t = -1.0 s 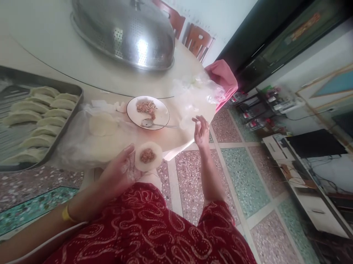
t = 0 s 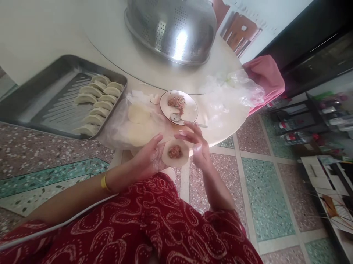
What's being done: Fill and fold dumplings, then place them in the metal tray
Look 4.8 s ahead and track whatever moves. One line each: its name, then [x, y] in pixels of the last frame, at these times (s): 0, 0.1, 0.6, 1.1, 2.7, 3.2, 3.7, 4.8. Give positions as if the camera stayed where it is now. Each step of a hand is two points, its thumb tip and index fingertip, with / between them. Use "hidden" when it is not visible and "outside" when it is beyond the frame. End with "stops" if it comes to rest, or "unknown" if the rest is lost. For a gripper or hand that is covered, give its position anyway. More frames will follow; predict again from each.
dumpling wrapper with meat filling: [175, 153] [175, 152] [174, 149] [175, 146] [171, 137] [170, 136] [168, 134] [175, 135]
left hand: [165, 134]/[184, 140] [164, 134]/[184, 141] [163, 132]/[182, 136] [164, 130]/[182, 135] [158, 120]/[178, 123] [155, 118]/[179, 123] [154, 117]/[178, 121] [161, 118]/[183, 122]
right hand: [194, 146]/[177, 133] [193, 146]/[176, 135] [229, 124]/[216, 117] unknown

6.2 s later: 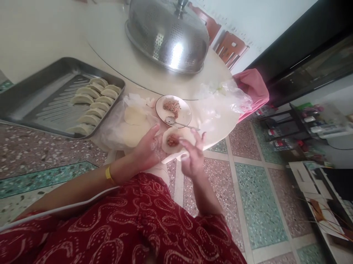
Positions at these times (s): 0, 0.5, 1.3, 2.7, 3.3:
dumpling wrapper with meat filling: [173, 140] [169, 137] [169, 133] [177, 136] [177, 138]
left hand: [162, 125]/[183, 130] [157, 126]/[176, 128] [154, 117]/[177, 122] [160, 118]/[187, 123] [161, 118]/[188, 122]
right hand: [185, 154]/[180, 139] [162, 157]/[158, 139] [162, 167]/[157, 152] [181, 166]/[179, 155] [171, 168]/[169, 158]

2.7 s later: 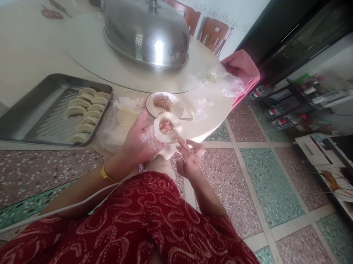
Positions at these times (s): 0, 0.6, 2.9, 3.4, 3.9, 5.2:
dumpling wrapper with meat filling: [167, 128] [168, 130] [169, 149] [172, 150] [171, 146] [160, 141]
left hand: [148, 114]/[174, 114] [149, 114]/[175, 113] [175, 148]/[175, 153] [172, 147]/[178, 150] [171, 144]/[171, 131] [157, 137]/[155, 141]
right hand: [177, 156]/[173, 146] [168, 159]/[164, 151] [168, 159]/[164, 161] [174, 152]/[173, 147] [171, 148]/[168, 139] [162, 142]/[161, 138]

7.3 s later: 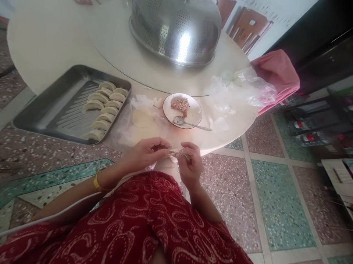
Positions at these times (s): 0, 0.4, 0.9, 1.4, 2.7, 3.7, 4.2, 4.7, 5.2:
dumpling wrapper with meat filling: [176, 153] [172, 153] [170, 154] [177, 155] [173, 149] [166, 153] [167, 151] [163, 147] [166, 151]
left hand: [169, 151]/[170, 150] [167, 150]/[164, 154] [167, 151]/[165, 157] [170, 156]/[175, 158] [173, 152]/[173, 141] [169, 153]/[170, 152] [171, 153]/[169, 151] [170, 149]/[169, 144] [170, 151]/[167, 148]
right hand: [179, 154]/[180, 152] [174, 156]/[173, 152] [169, 160]/[168, 159] [174, 156]/[174, 151] [183, 146]/[175, 140] [177, 153]/[175, 153] [176, 149]/[174, 152] [174, 149]/[166, 149] [180, 154]/[176, 152]

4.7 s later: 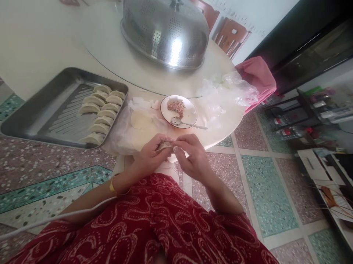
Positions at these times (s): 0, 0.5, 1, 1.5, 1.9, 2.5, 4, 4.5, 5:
dumpling wrapper with meat filling: [167, 146] [169, 149] [173, 150] [171, 150] [168, 149] [171, 150] hidden hidden hidden
left hand: [173, 147]/[171, 143] [173, 149]/[170, 146] [174, 153]/[175, 149] [175, 154]/[177, 153] [175, 153]/[174, 145] [175, 150]/[175, 146] [187, 168]/[186, 167] [187, 168]/[187, 169] [187, 172]/[186, 172]
right hand: [177, 147]/[169, 147] [182, 152]/[179, 150] [183, 149]/[180, 152] [180, 147]/[177, 152] [180, 150]/[172, 150] [180, 152]/[177, 151] [187, 142]/[172, 137] [188, 142]/[174, 139] [191, 141]/[173, 138]

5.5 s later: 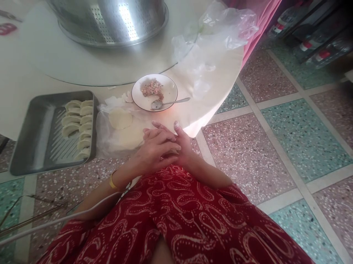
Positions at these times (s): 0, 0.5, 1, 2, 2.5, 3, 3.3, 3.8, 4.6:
dumpling wrapper with meat filling: hidden [173, 149] [172, 150] [169, 149] [169, 149] [165, 148] stops
left hand: [177, 155]/[177, 153] [171, 150]/[172, 149] [168, 149]/[167, 149] [163, 148]/[161, 150] [165, 148]/[163, 149] [161, 146]/[161, 150] [159, 148]/[157, 149] [154, 147]/[154, 148] [155, 147]/[157, 148]

